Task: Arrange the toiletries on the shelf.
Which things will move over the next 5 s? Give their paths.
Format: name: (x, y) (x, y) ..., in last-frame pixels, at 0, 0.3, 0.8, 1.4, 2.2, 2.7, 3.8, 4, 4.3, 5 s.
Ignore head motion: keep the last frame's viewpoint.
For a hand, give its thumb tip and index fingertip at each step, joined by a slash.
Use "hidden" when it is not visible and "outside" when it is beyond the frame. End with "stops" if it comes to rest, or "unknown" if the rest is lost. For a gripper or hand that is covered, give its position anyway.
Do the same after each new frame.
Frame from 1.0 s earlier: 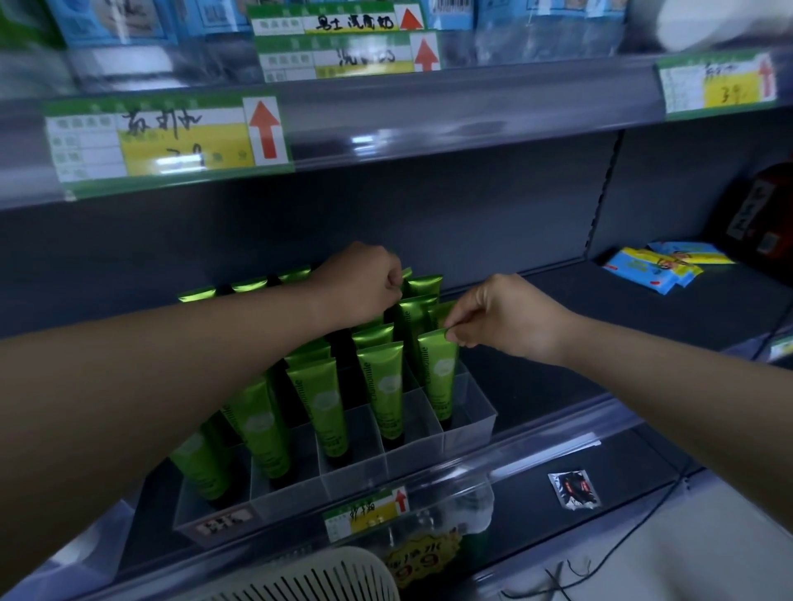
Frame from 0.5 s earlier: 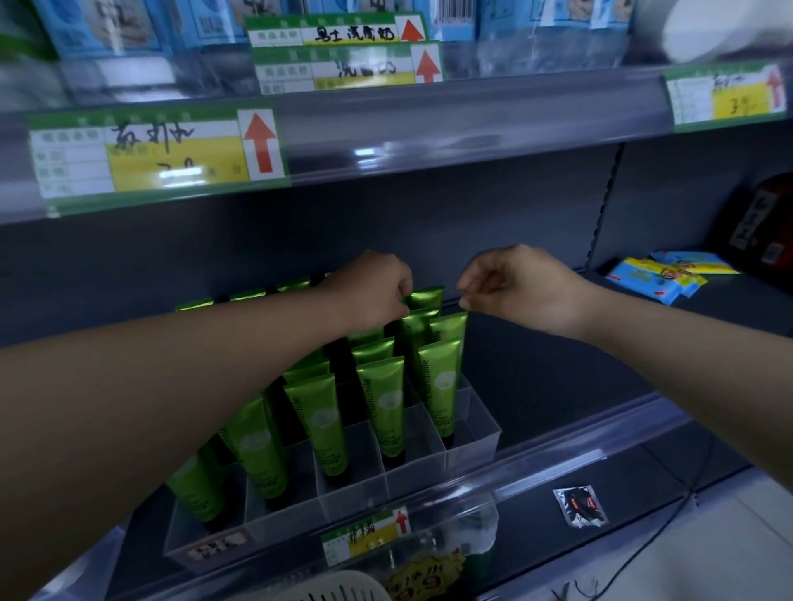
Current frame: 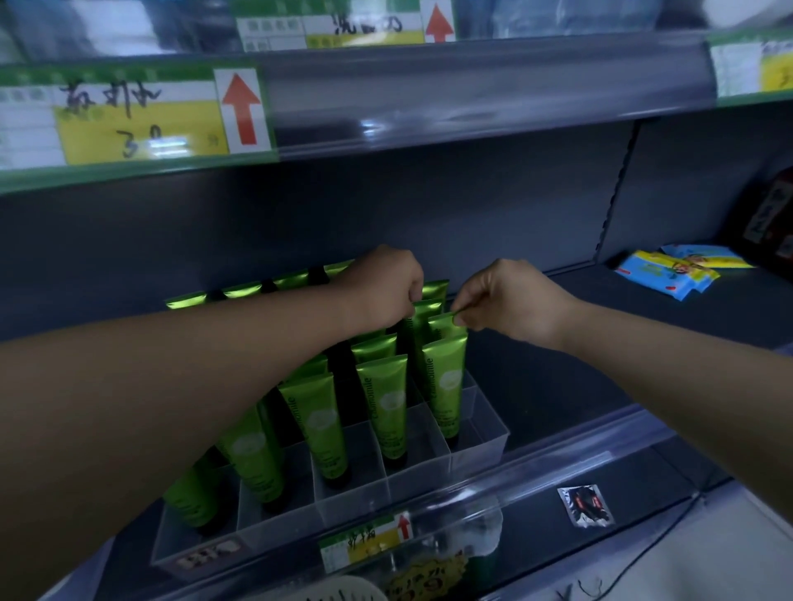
green cosmetic tube: (446, 331) (434, 333) (429, 337) stops
green cosmetic tube: (434, 292) (434, 292) (434, 292) (434, 292) (410, 300) stops
left hand: (409, 308)/(417, 300) (402, 300)/(417, 298) (409, 306)/(417, 297) (381, 259)/(392, 254) (393, 278)/(409, 273) (393, 276)/(406, 272) (383, 290)/(376, 277) (381, 283)/(374, 275) unknown
right hand: (458, 320)/(453, 315) (442, 325)/(439, 318) (434, 329)/(430, 321) (441, 273)/(436, 266) (421, 297)/(415, 291) (414, 297)/(407, 290) (406, 248)/(400, 254) (400, 257)/(396, 263) (394, 261)/(398, 267) (401, 266)/(398, 266)

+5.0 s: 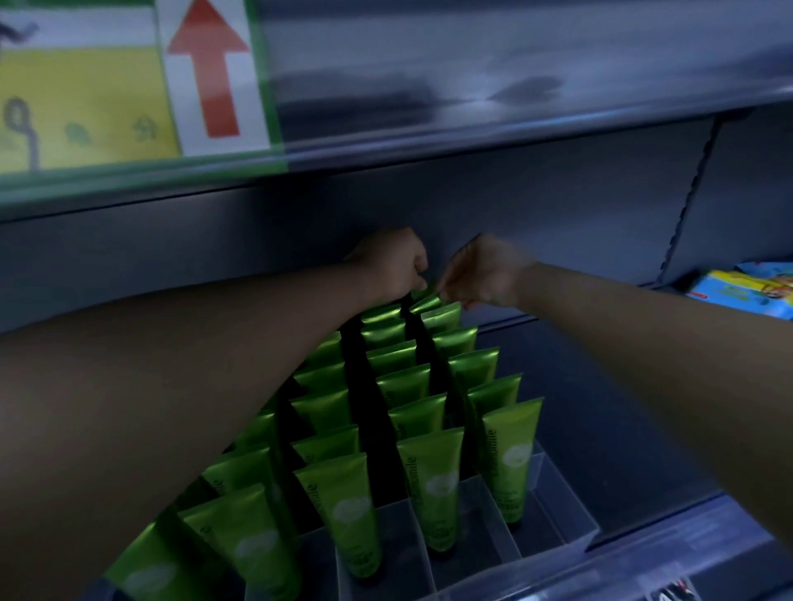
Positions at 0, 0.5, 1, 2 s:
left hand: (423, 286)/(422, 273) (412, 289)/(423, 284) (406, 283)/(421, 283) (400, 278)/(419, 283)

